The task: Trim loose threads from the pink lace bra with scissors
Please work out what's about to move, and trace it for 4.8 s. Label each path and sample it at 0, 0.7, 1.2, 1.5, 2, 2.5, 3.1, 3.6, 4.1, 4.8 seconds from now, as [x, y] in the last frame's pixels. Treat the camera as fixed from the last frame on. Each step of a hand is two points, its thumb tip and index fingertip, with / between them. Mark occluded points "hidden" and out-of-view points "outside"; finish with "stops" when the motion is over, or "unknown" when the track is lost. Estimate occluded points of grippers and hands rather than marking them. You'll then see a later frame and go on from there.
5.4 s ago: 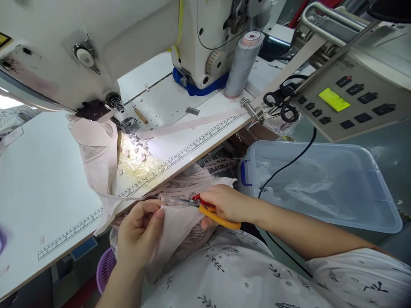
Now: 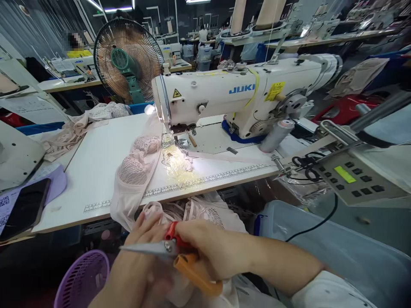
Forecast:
scissors with orange and red handles: [173, 251] [208, 207] [196, 209] [192, 204] [188, 205] [231, 194] [214, 245] [212, 243] [218, 236] [213, 248]
pink lace bra: [168, 278] [187, 245] [205, 242] [205, 240] [204, 239] [201, 241] [197, 248] [196, 247] [216, 261] [193, 254]
right hand: [186, 267]/[189, 254] [213, 215]/[222, 210] [208, 223]/[214, 214] [205, 220]/[209, 216] [203, 220]/[209, 210] [218, 211]/[221, 205] [214, 270]/[229, 261] [205, 261]/[224, 260] [214, 245]/[225, 244] [219, 239]/[218, 240]

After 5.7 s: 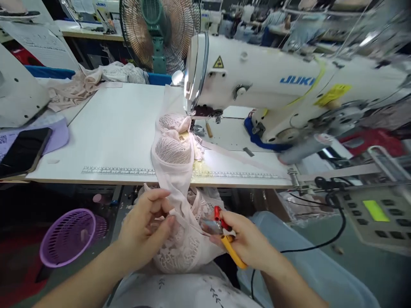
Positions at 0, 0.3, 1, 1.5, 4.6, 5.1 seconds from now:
scissors with orange and red handles: [223, 234] [225, 213] [215, 215] [215, 220] [165, 196] [152, 263]
pink lace bra: [180, 244] [201, 247] [185, 240] [183, 240] [124, 222] [168, 272]
left hand: [170, 215]/[170, 196] [193, 214]/[198, 196] [195, 210]/[184, 219] [195, 209]/[191, 215] unknown
right hand: [209, 235]/[220, 235] [202, 216]/[208, 209] [220, 238]/[220, 225] [209, 243]/[227, 228] [174, 218]/[171, 204] [172, 264]/[167, 255]

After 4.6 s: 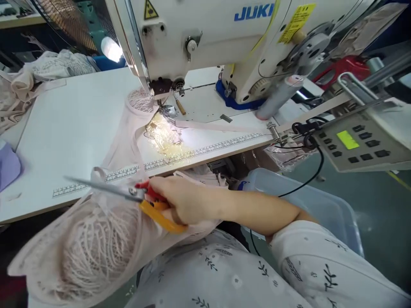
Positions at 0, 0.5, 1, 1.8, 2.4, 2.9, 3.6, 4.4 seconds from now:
scissors with orange and red handles: [143, 198] [146, 267] [165, 190] [141, 185] [137, 188] [189, 216] [177, 213] [211, 191]
pink lace bra: [96, 244] [163, 271] [153, 234] [180, 220] [183, 217] [162, 224] [157, 229] [180, 226]
right hand: [159, 215]/[150, 204] [167, 260]/[160, 254] [179, 198]/[181, 194] [156, 192]/[165, 185] [159, 194]/[163, 186] [191, 244]/[205, 222] [177, 234]/[193, 227] [205, 203]/[220, 200]

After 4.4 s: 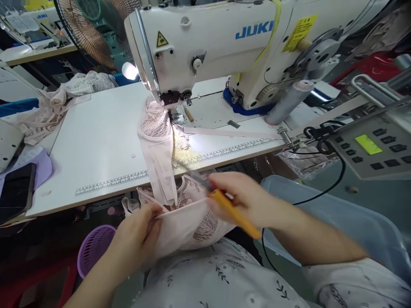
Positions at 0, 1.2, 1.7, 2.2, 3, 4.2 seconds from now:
scissors with orange and red handles: [216, 193] [197, 219] [197, 174] [194, 185] [185, 178] [195, 199]
pink lace bra: [186, 227] [163, 238] [177, 235] [168, 240] [169, 235] [168, 236]
left hand: [158, 223]/[162, 214] [134, 221]/[135, 209] [173, 198]/[161, 172] [175, 204]/[181, 213] [174, 197]/[161, 215] [170, 197]/[169, 207]
right hand: [209, 205]/[224, 202] [210, 224]/[203, 220] [177, 196]/[184, 186] [174, 206]/[180, 192] [164, 200]/[178, 189] [190, 218]/[210, 204]

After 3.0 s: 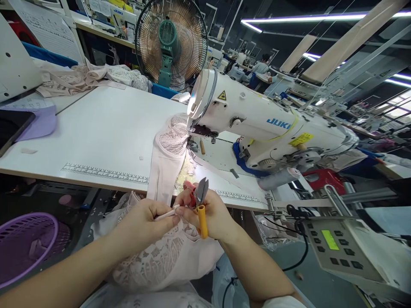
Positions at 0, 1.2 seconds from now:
scissors with orange and red handles: [199, 204] [191, 226]
pink lace bra: [164, 255] [155, 256]
left hand: [179, 217]/[159, 229] [176, 215]/[170, 224]
right hand: [172, 215]/[186, 210] [185, 245]/[200, 237]

